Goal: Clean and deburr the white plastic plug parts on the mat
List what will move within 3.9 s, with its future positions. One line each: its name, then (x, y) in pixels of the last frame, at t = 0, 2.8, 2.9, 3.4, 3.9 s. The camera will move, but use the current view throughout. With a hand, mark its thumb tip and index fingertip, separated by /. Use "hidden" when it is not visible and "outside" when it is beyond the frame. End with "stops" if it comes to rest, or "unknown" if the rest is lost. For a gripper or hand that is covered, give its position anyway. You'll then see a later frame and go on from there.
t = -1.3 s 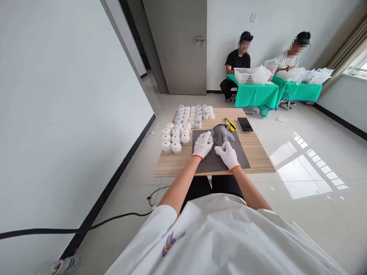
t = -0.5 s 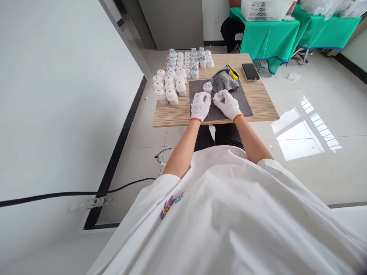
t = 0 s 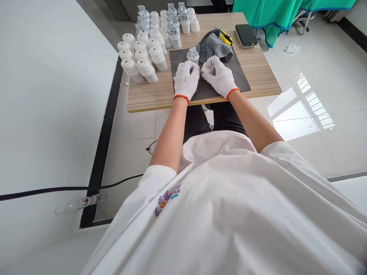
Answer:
left hand: (196, 67)/(198, 70) (207, 52)/(207, 31) (201, 66)/(200, 51) (201, 69)/(204, 66) (201, 75)/(204, 67)
right hand: (203, 75)/(208, 71) (207, 72)/(204, 71) (207, 73)/(205, 71) (206, 73)/(206, 72) (207, 67)/(208, 69)

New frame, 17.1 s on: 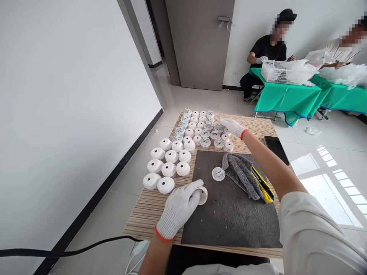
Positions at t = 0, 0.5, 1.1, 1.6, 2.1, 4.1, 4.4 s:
white round plastic plug cap: (201, 196) (201, 194) (201, 191) (222, 193) (220, 193) hidden (233, 206)
yellow and black utility knife: (263, 185) (263, 185) (254, 170) (262, 179) (269, 190) (252, 201) (253, 201)
gray cleaning cloth: (243, 175) (243, 175) (243, 175) (243, 175) (246, 193) (232, 185) (232, 185)
left hand: (193, 190)/(201, 182) (194, 190)/(202, 182) (196, 188)/(201, 179) (215, 194)/(216, 183) (214, 195)/(215, 188) unknown

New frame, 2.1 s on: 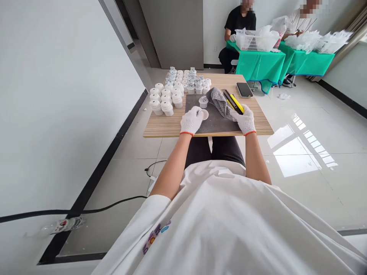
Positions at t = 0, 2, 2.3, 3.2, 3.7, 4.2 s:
white round plastic plug cap: (204, 115) hidden (213, 120) (207, 116) stops
yellow and black utility knife: (234, 102) (225, 113) (225, 113) (222, 115) stops
gray cleaning cloth: (219, 103) (210, 102) stops
right hand: (230, 112)/(233, 110) (227, 116)/(228, 117) (227, 116)/(228, 117) (222, 117)/(224, 119) stops

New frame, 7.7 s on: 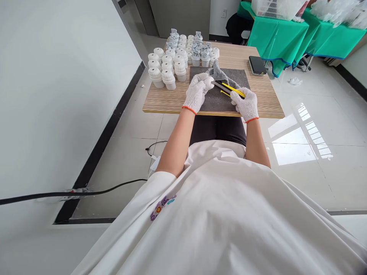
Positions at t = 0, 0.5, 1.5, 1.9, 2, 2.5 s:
left hand: (210, 76)/(206, 78) (213, 77)/(208, 81) (213, 75)/(208, 80) (210, 83)/(208, 79) (211, 80)/(209, 79) (203, 80)/(206, 76)

